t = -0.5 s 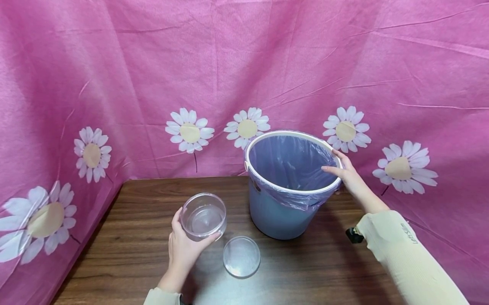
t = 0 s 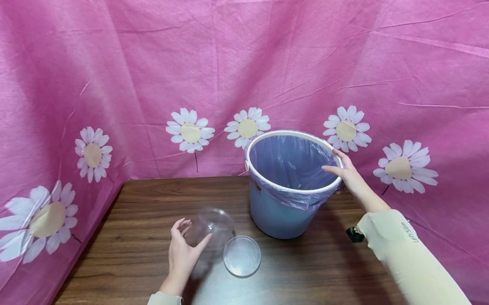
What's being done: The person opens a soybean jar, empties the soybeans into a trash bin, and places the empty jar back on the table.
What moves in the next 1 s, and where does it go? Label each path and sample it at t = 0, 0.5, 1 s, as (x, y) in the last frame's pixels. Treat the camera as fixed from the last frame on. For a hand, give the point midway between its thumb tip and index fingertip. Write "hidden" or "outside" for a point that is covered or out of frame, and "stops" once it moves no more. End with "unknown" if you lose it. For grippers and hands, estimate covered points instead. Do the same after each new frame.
left hand: (202, 230) (215, 232) (211, 238)

